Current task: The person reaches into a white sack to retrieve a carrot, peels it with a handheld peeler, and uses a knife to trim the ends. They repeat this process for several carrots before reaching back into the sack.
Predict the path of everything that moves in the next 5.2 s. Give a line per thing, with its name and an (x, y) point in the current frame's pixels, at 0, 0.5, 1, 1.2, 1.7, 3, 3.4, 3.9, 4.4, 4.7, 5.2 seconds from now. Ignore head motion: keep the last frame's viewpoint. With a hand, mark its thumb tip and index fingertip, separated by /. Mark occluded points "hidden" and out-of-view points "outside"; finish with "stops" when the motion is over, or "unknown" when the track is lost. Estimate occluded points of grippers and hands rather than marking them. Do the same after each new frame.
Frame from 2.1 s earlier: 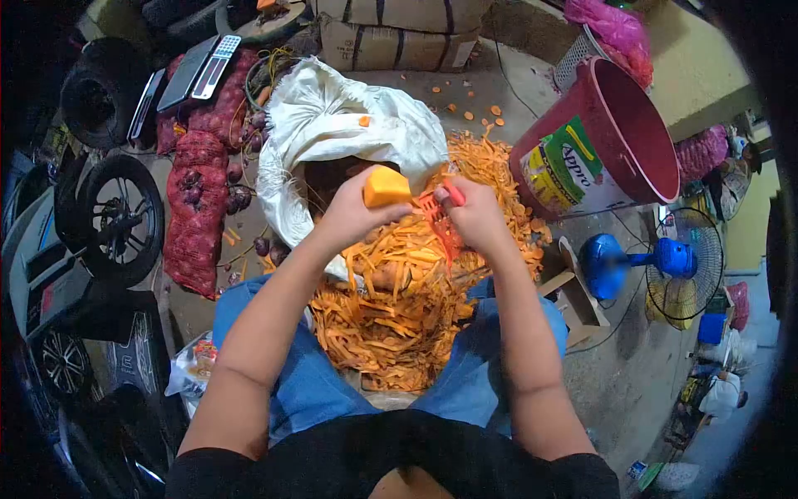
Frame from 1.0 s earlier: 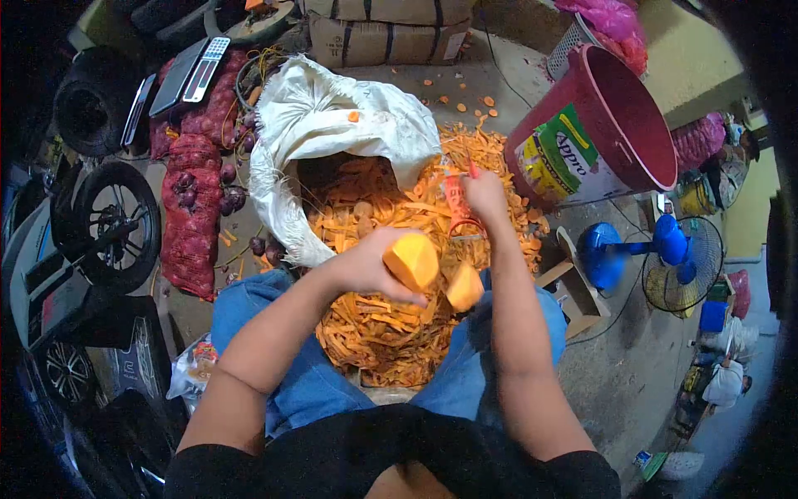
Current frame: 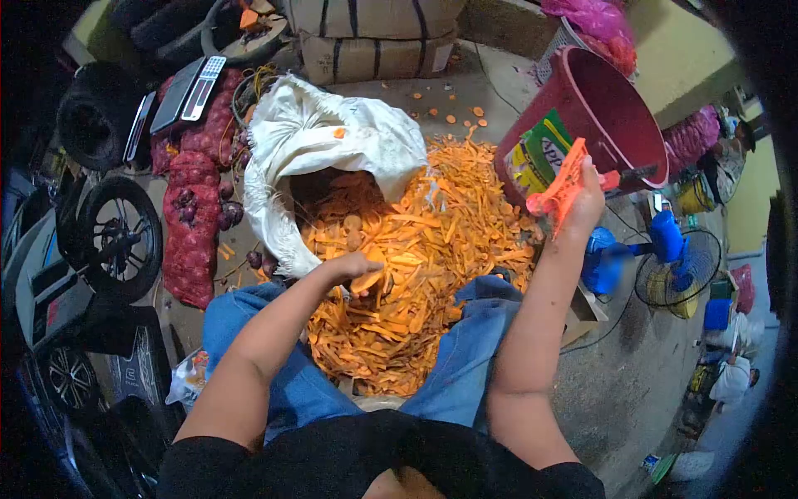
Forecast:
orange plastic peeler: (565, 185) (611, 215) (580, 187) (557, 177) (503, 180) (486, 177) (424, 182) (394, 194) (480, 169) (386, 202) (384, 201)
red-handled knife: (601, 183) (640, 221) (612, 189) (591, 171) (542, 151) (529, 148) (475, 148) (446, 153) (524, 160) (428, 167) (428, 167)
thick peeled carrot: (365, 281) (677, 119) hidden hidden hidden hidden hidden hidden hidden hidden hidden
medium stubby carrot: hidden hidden hidden hidden hidden (342, 190) (358, 224) (374, 221) (384, 236) (381, 230) (380, 229)
left hand: (386, 261)/(377, 275) (607, 82)/(588, 59) (315, 224)/(310, 225) (312, 246)/(311, 246) (316, 161)/(311, 156) (336, 201)/(350, 184) (342, 195)/(376, 204) (364, 193)/(394, 196) (378, 208)/(402, 221) (371, 201)/(397, 210) (373, 191)/(398, 199)
right hand: (586, 158)/(578, 157) (639, 198)/(629, 193) (600, 166)/(588, 161) (574, 150)/(565, 148) (518, 145)/(515, 151) (503, 144)/(501, 152) (445, 145)/(434, 155) (417, 154)/(410, 173) (505, 148)/(493, 155) (412, 161)/(408, 172) (414, 160)/(409, 172)

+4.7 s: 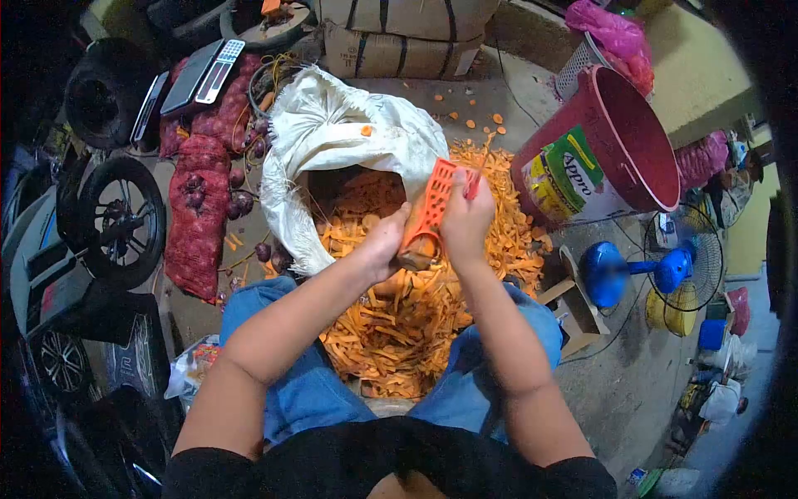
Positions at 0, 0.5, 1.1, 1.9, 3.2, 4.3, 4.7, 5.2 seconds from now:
orange plastic peeler: (430, 210) (426, 209) (425, 213) (511, 177) (443, 199) (455, 188) (509, 178) (511, 179)
red-handled knife: (476, 178) (474, 179) (465, 184) (554, 173) (493, 176) (506, 171) (552, 173) (552, 173)
medium stubby carrot: (418, 237) (416, 235) (417, 239) (431, 254) (421, 233) (416, 225) (426, 249) (429, 252)
left hand: (410, 206)/(436, 217) (413, 196)/(435, 206) (409, 200)/(434, 212) (435, 224)/(453, 242) (415, 201)/(437, 216) (414, 193)/(435, 209) (434, 220)/(454, 244) (433, 215)/(451, 234)
right hand: (462, 171)/(454, 181) (462, 170)/(453, 181) (449, 173)/(449, 182) (533, 162)/(521, 174) (474, 165)/(469, 171) (486, 158)/(474, 164) (535, 160)/(524, 169) (537, 160)/(525, 169)

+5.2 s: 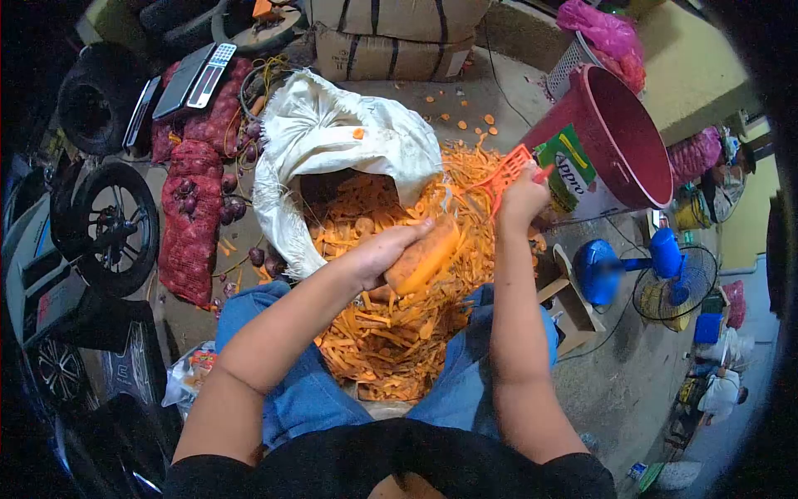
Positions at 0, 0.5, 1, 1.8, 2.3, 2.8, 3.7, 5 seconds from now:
orange plastic peeler: (504, 180) (496, 176) (485, 179) (436, 196) (464, 183) (482, 177) (491, 177) (480, 175)
red-handled knife: (545, 173) (537, 171) (524, 170) (489, 176) (516, 171) (532, 168) (535, 169) (532, 162)
medium stubby carrot: (423, 254) (428, 257) (423, 248) (409, 228) (409, 228) (415, 236) (422, 249) (407, 222)
left hand: (427, 218)/(444, 237) (429, 224)/(447, 241) (423, 218)/(442, 234) (407, 200)/(430, 215) (406, 199)/(427, 217) (410, 207)/(432, 225) (419, 213)/(439, 234) (401, 191)/(422, 206)
right hand: (529, 160)/(518, 170) (527, 157)/(516, 167) (513, 155)/(502, 158) (474, 161)/(464, 172) (495, 155)/(484, 165) (513, 157)/(504, 162) (522, 155)/(512, 166) (509, 147)/(499, 156)

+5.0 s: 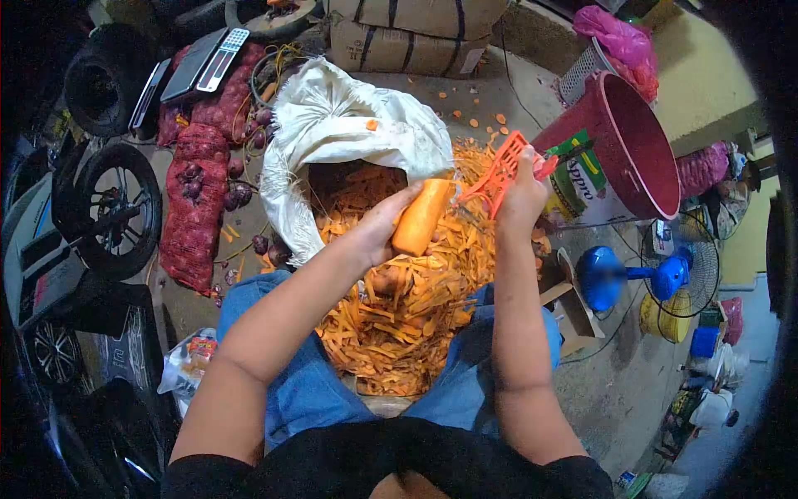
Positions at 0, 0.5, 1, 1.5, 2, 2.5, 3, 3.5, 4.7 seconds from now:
orange plastic peeler: (497, 175) (440, 203) (431, 207) (428, 206) (432, 205) (475, 183) (434, 228) (443, 235) (432, 224)
red-handled knife: (550, 165) (492, 177) (488, 179) (485, 177) (488, 178) (531, 166) (436, 192) (446, 199) (436, 188)
medium stubby carrot: (421, 217) (427, 231) (412, 230) (411, 229) (412, 230) (418, 219) (402, 176) (417, 195) (406, 174)
left hand: (418, 185)/(437, 202) (425, 195)/(450, 210) (418, 188)/(443, 198) (418, 185)/(441, 198) (416, 188)/(440, 203) (425, 190)/(438, 198) (411, 196)/(399, 154) (430, 223)/(425, 193) (408, 201)/(403, 169)
right hand: (529, 149)/(518, 156) (470, 166)/(463, 179) (469, 167)/(464, 175) (468, 168)/(461, 176) (475, 163)/(465, 170) (505, 154)/(499, 160) (439, 202)/(446, 201) (441, 203)/(454, 197) (441, 193)/(445, 188)

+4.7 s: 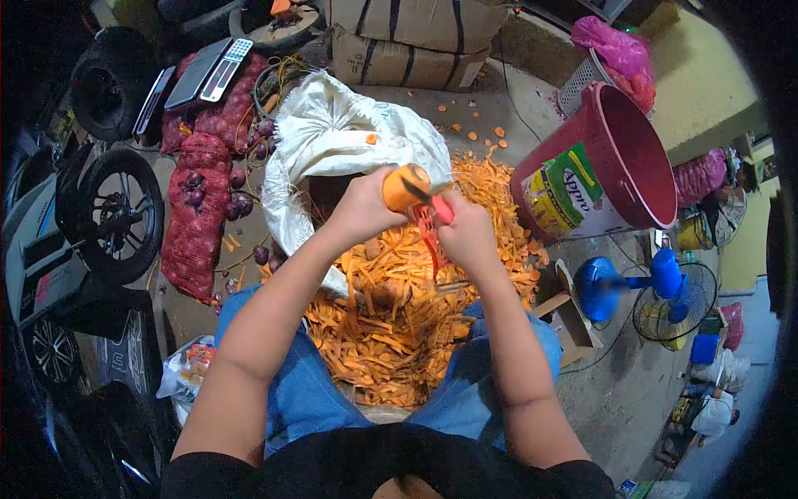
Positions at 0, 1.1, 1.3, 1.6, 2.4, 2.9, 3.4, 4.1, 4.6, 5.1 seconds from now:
orange plastic peeler: (429, 237) (559, 211) (625, 235) (625, 235) (546, 201) (527, 200) (514, 203) (511, 207) stops
red-handled knife: (433, 202) (600, 191) (646, 241) (646, 242) (588, 178) (560, 169) (545, 171) (538, 175) stops
medium stubby carrot: (404, 188) (391, 274) (448, 258) (674, 174) hidden hidden hidden hidden hidden hidden
left hand: (405, 215)/(401, 184) (372, 270)/(375, 259) (428, 254)/(433, 249) (650, 147)/(675, 130) (341, 217)/(338, 218) (310, 187)/(309, 182) (311, 196)/(306, 183) (299, 180)/(291, 177) (292, 163)/(289, 163) (319, 181)/(321, 181)
right hand: (437, 207)/(442, 202) (583, 183)/(572, 181) (647, 218)/(637, 211) (648, 219)/(639, 213) (565, 172)/(560, 175) (538, 165)/(536, 168) (524, 168)/(523, 172) (521, 175)/(519, 178) stops

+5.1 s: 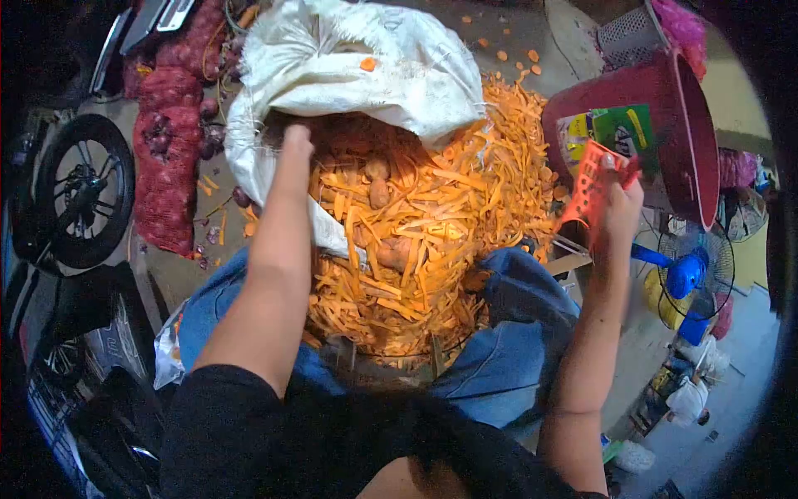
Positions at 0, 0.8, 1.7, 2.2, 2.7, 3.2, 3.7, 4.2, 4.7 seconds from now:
orange plastic peeler: (585, 195) (567, 202) (552, 198) (503, 213) (583, 183) (571, 178) (533, 196) (494, 235) (496, 240)
red-handled knife: (633, 167) (613, 175) (618, 177) (586, 171) (645, 185) (626, 175) (600, 180) (580, 189) (586, 195)
large tapered carrot: hidden (385, 324) (465, 233) (463, 244) (468, 264) (478, 299) (468, 275) (456, 265) (454, 264)
left hand: (307, 108)/(309, 106) (399, 244)/(436, 272) (468, 190)/(490, 198) (463, 194)/(497, 202) (479, 224)/(506, 247) (490, 251)/(503, 267) (478, 232)/(492, 243) (463, 208)/(492, 223) (465, 206)/(495, 224)
right hand: (608, 158)/(600, 159) (595, 166)/(587, 176) (596, 161)/(573, 161) (552, 162)/(531, 171) (629, 160)/(602, 164) (620, 154)/(603, 167) (584, 159)/(564, 175) (555, 179)/(533, 191) (563, 187)/(543, 192)

